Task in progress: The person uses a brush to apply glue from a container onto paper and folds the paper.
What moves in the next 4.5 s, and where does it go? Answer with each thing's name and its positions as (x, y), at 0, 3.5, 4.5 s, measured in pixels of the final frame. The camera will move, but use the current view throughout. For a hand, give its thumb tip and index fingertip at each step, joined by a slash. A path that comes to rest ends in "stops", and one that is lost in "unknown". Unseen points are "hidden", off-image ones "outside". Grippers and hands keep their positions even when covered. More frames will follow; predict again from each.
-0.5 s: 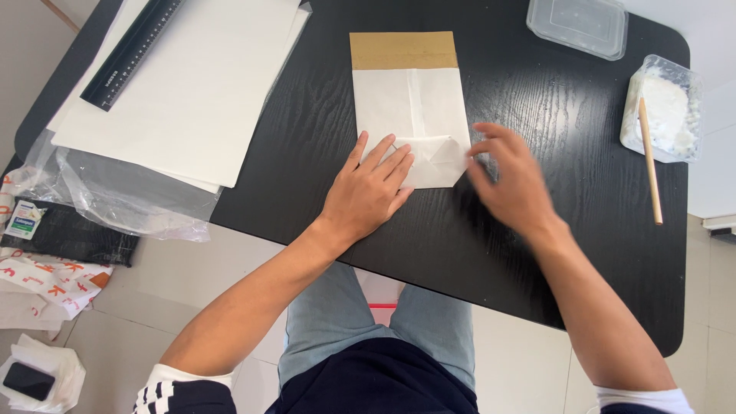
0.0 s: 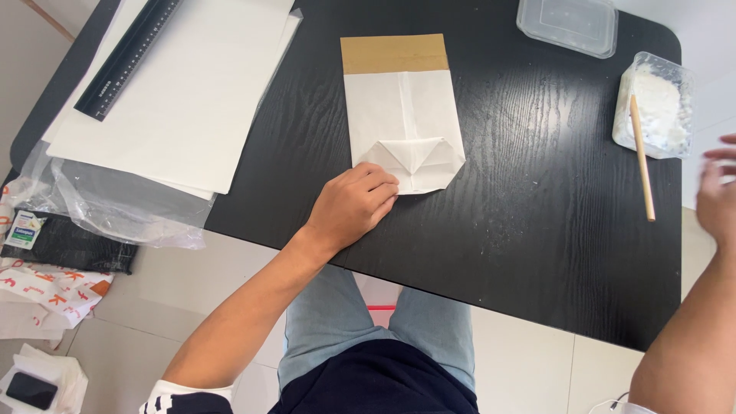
wooden glue brush: (642, 156) (706, 83) (597, 190)
right hand: (686, 164)/(708, 142) outside/(727, 102) (593, 183)/(596, 181)

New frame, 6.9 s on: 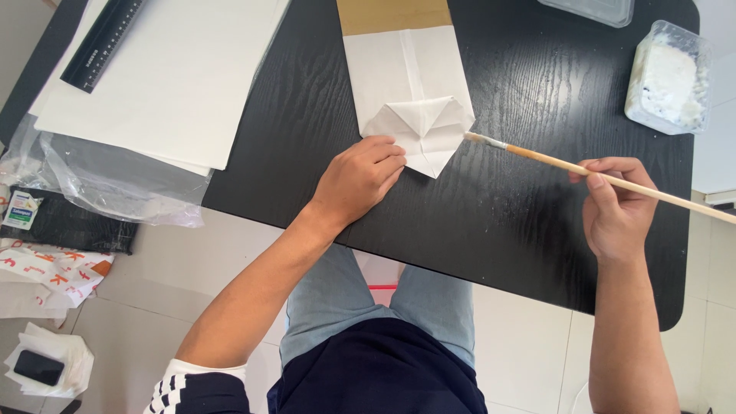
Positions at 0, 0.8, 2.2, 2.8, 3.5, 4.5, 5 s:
wooden glue brush: (604, 178) (614, 151) (563, 157) (553, 171) (586, 164) stops
left hand: (399, 164)/(400, 165) (397, 158)/(394, 163) (399, 167)/(390, 166) (398, 166)/(390, 166) (413, 244)/(420, 186) (365, 260)/(343, 285) (342, 230)/(347, 236)
right hand: (591, 173)/(594, 170) (606, 147)/(601, 143) (536, 156)/(535, 149) (522, 171)/(520, 165) (568, 162)/(570, 154) (578, 164)/(578, 156) (577, 162)/(574, 154)

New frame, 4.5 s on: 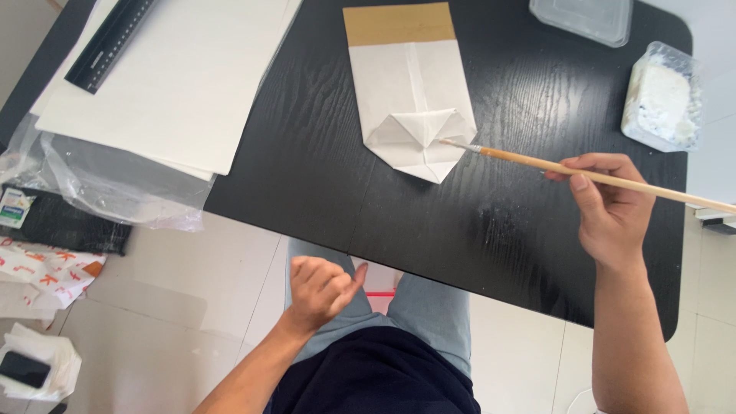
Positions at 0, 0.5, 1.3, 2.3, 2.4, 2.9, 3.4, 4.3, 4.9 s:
wooden glue brush: (589, 175) (585, 174) (589, 166) (574, 163) (567, 166) (559, 171) (564, 183) (591, 185) (596, 157)
left hand: (363, 262)/(341, 286) (341, 232)/(347, 238) (345, 212)/(350, 191) (413, 173)/(403, 123) (412, 174)/(404, 125) (413, 172)/(411, 129) (409, 171)/(410, 131) (411, 171)/(412, 130) (405, 167)/(403, 124)
right hand: (574, 173)/(575, 165) (573, 171)/(571, 163) (581, 164)/(577, 155) (542, 158)/(541, 154) (533, 162)/(532, 157) (521, 168)/(520, 162) (532, 179)/(531, 173) (572, 182)/(573, 175) (566, 153)/(568, 148)

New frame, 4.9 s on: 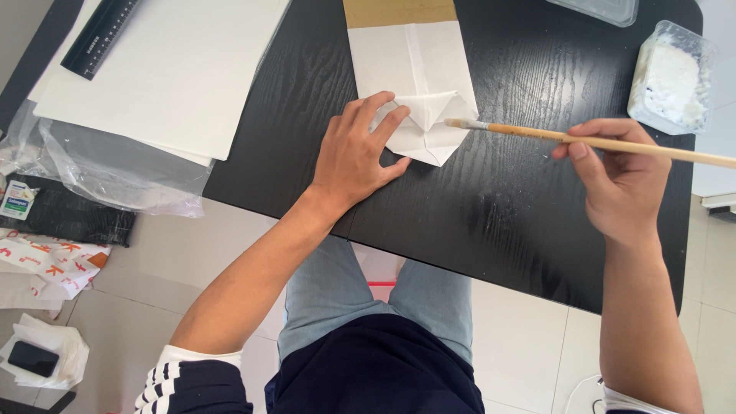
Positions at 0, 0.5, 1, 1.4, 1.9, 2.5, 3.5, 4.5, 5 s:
wooden glue brush: (603, 143) (569, 140) (566, 154) (578, 155) (607, 138) (576, 142) (624, 138) hidden hidden
left hand: (407, 156)/(404, 112) (412, 157)/(417, 114) (420, 154)/(428, 120) (417, 154)/(427, 122) (413, 155)/(423, 117) (412, 156)/(423, 118) (411, 157)/(418, 116) (406, 163)/(412, 112) (406, 164)/(412, 113)
right hand: (572, 139)/(573, 134) (529, 138)/(531, 138) (524, 151)/(526, 150) (545, 152)/(545, 152) (589, 130)/(591, 129) (541, 138)/(549, 139) (602, 128)/(608, 128) unknown

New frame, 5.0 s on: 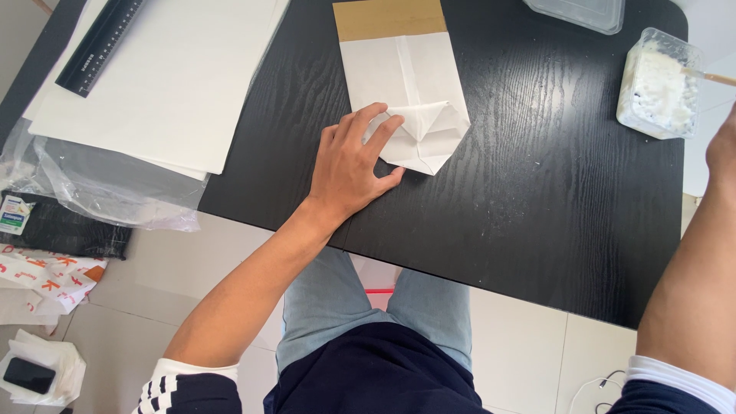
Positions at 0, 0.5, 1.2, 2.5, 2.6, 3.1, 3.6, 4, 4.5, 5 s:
wooden glue brush: hidden (660, 74) (552, 138) (599, 145) (605, 147) (612, 147) (609, 148) (588, 157) (580, 162) (575, 172)
left hand: (398, 169)/(402, 119) (401, 168)/(397, 120) (409, 175)/(410, 130) (405, 166)/(406, 124) (406, 166)/(406, 124) (406, 171)/(406, 125) (407, 174)/(407, 149) (407, 174)/(406, 162) (425, 173)/(431, 133) (432, 170)/(440, 127)

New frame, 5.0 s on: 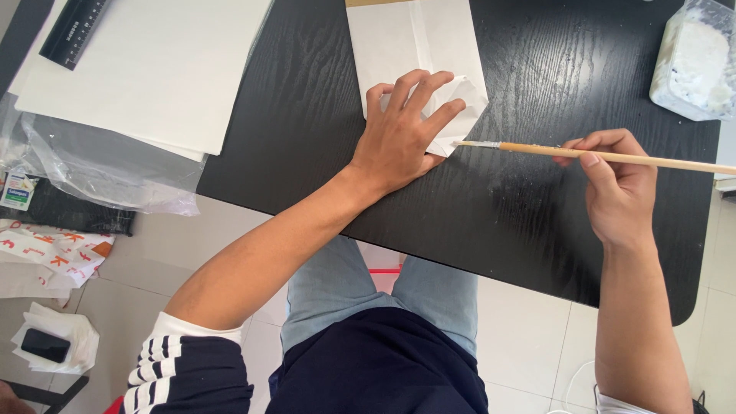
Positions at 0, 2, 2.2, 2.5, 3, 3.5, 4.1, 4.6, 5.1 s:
wooden glue brush: (605, 156) hidden outside (644, 132) (610, 142) (631, 143) (628, 139) (587, 140) (563, 117)
left hand: (446, 152)/(458, 105) (441, 149)/(451, 102) (438, 149)/(452, 103) (438, 147)/(452, 103) (440, 145)/(452, 103) (435, 143)/(449, 103) (412, 150)/(415, 101) stops

